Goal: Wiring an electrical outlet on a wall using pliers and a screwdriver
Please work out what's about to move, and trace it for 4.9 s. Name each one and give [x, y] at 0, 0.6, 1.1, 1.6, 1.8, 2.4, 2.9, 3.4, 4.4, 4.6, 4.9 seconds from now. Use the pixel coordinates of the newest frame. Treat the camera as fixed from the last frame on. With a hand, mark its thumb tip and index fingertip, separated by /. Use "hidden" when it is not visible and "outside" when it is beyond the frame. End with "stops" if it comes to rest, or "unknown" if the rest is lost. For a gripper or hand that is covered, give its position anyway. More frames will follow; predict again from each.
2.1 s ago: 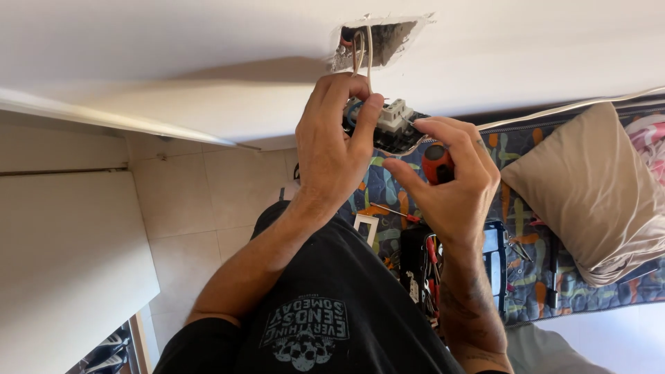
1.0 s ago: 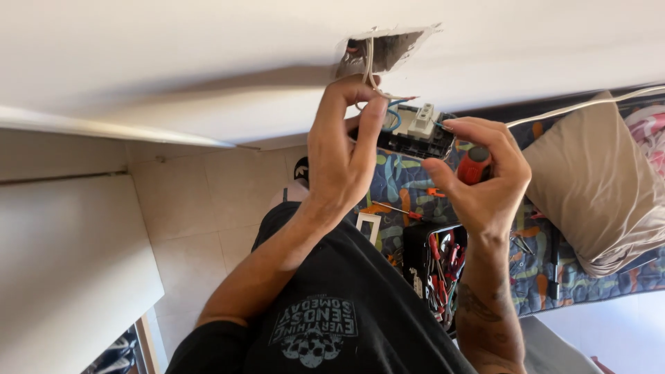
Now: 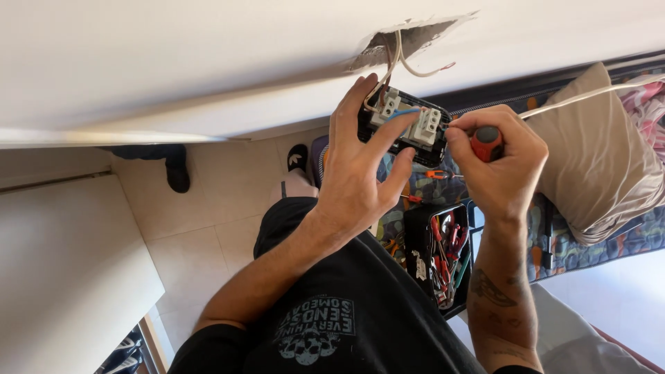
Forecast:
large red and black screwdriver: [484, 144] [491, 149] [477, 156] [479, 153] [475, 158] [469, 160] [468, 162] [464, 163] [464, 170] stops
long white cable: [587, 96] [586, 97] [590, 97] [589, 100] [580, 101] [563, 107] [570, 104] [582, 103] [588, 113] [589, 117] [595, 109]
left hand: [412, 154]/[418, 119] [408, 156]/[414, 109] [408, 158]/[413, 106] [407, 157]/[413, 111] [404, 156]/[412, 118] [415, 165]/[414, 130] [430, 172]/[420, 126] [425, 166]/[414, 129] [427, 168]/[419, 124] [426, 167]/[413, 129] [426, 167]/[417, 129]
right hand: [459, 128]/[462, 126] [450, 132]/[467, 124] [452, 133]/[470, 136] [443, 126]/[463, 126] [439, 128]/[457, 133] [437, 140]/[460, 142] [441, 139]/[459, 142] [437, 136]/[448, 140] [430, 148]/[446, 148] stops

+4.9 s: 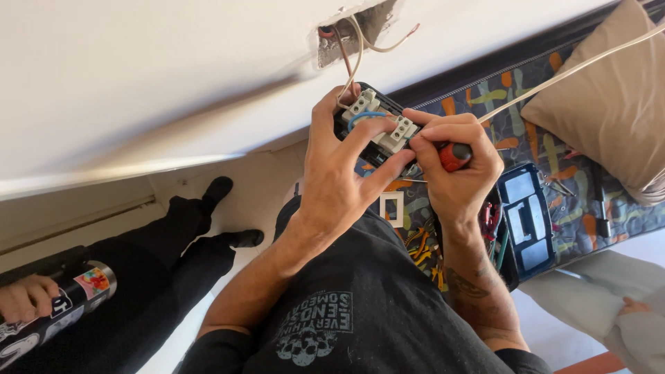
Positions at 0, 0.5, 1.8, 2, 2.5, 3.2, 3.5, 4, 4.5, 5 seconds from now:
black outlet frame with white terminal modules: [378, 127] [379, 132] [381, 128] [377, 128] [379, 127] [383, 132] [383, 133] stops
large red and black screwdriver: [453, 157] [452, 160] [438, 152] [435, 148] [447, 155] [459, 148] [454, 155] [455, 163] [454, 168] [464, 167]
long white cable: [566, 73] [551, 76] [524, 77] [527, 80] [546, 71] [554, 66] [559, 70] [571, 84] [590, 95] [588, 87]
left hand: [410, 161]/[392, 125] [401, 163]/[395, 126] [401, 167]/[398, 128] [402, 167]/[397, 128] [406, 166]/[396, 128] [409, 175]/[400, 135] [409, 176]/[400, 135] stops
right hand: [415, 136]/[430, 133] [416, 143]/[424, 136] [413, 148]/[418, 134] [409, 143]/[418, 132] [413, 147]/[415, 142] [429, 143]/[430, 142] [420, 151]/[417, 141] [425, 143]/[430, 144] [426, 136]/[429, 139] [424, 152]/[432, 145]

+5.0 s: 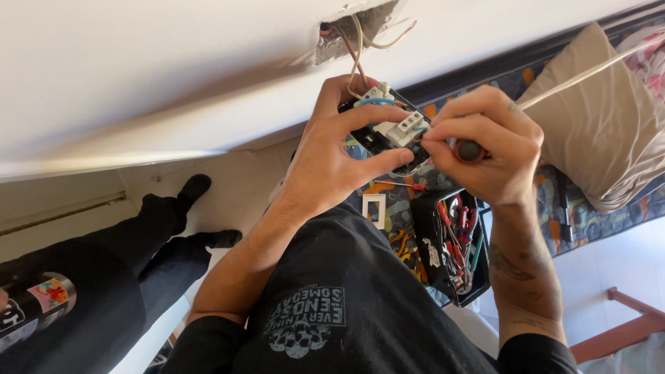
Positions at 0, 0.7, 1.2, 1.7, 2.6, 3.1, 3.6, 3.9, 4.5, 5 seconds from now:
black outlet frame with white terminal modules: [388, 123] [389, 126] [388, 128] [388, 131] [403, 127] [379, 118] stops
large red and black screwdriver: [469, 151] [458, 144] [457, 139] [453, 138] hidden hidden [547, 146] [498, 116] [512, 95] [509, 83]
long white cable: [584, 75] [575, 70] [573, 67] [560, 68] [515, 74] stops
left hand: [408, 161]/[405, 120] [406, 162]/[406, 120] [406, 165]/[405, 122] [394, 163]/[400, 120] [389, 152]/[394, 110] [392, 161]/[389, 118] [396, 165]/[391, 129] stops
right hand: [428, 137]/[438, 129] [422, 133]/[431, 124] [419, 130]/[429, 122] [418, 127]/[429, 116] unknown

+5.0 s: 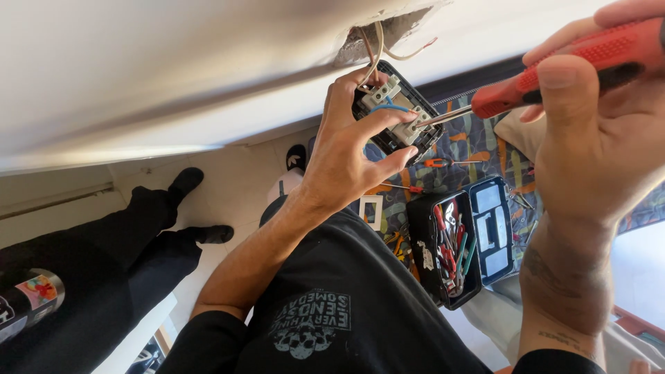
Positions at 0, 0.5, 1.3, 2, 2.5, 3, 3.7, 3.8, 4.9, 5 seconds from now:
black outlet frame with white terminal modules: [398, 112] [398, 113] [396, 117] [408, 126] [413, 136] [419, 132] [407, 134] [407, 133] [400, 134] [396, 132]
large red and black screwdriver: [545, 83] [500, 82] [501, 83] [493, 51] [463, 68] [505, 65] [499, 134] [497, 133] hidden hidden
long white cable: [542, 78] [542, 78] [542, 78] [542, 78] [542, 78] [549, 75] [558, 71] [555, 70] [571, 83] [559, 81]
left hand: [416, 159]/[413, 122] [413, 156]/[410, 121] [411, 157]/[411, 124] [413, 159]/[415, 122] [400, 159]/[406, 119] [404, 158]/[410, 119] [401, 155]/[405, 114] [401, 155]/[405, 113] [409, 160]/[411, 118] [408, 159]/[408, 117]
right hand: [565, 85]/[590, 55] [484, 90]/[559, 24] [515, 88]/[573, 24] [549, 66]/outside [505, 24]/[485, 45] [529, 15]/[521, 41] [448, 125]/[457, 114] [445, 128]/[455, 116] [435, 149]/[445, 138] [436, 153]/[440, 139]

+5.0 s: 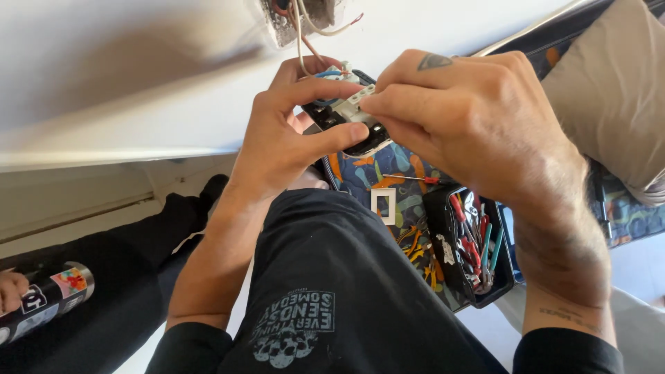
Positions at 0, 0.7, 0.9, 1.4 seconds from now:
large red and black screwdriver: hidden [425, 105] [425, 103] [428, 126]
long white cable: [530, 28] [554, 17] [546, 19] [510, 25]
left hand: [363, 134]/[362, 90] [379, 135]/[367, 90] [379, 137]/[364, 90] [376, 131]/[359, 88]
right hand: [375, 120]/[377, 105] [380, 108]/[386, 94] [380, 109]/[387, 95] [386, 112]/[386, 107]

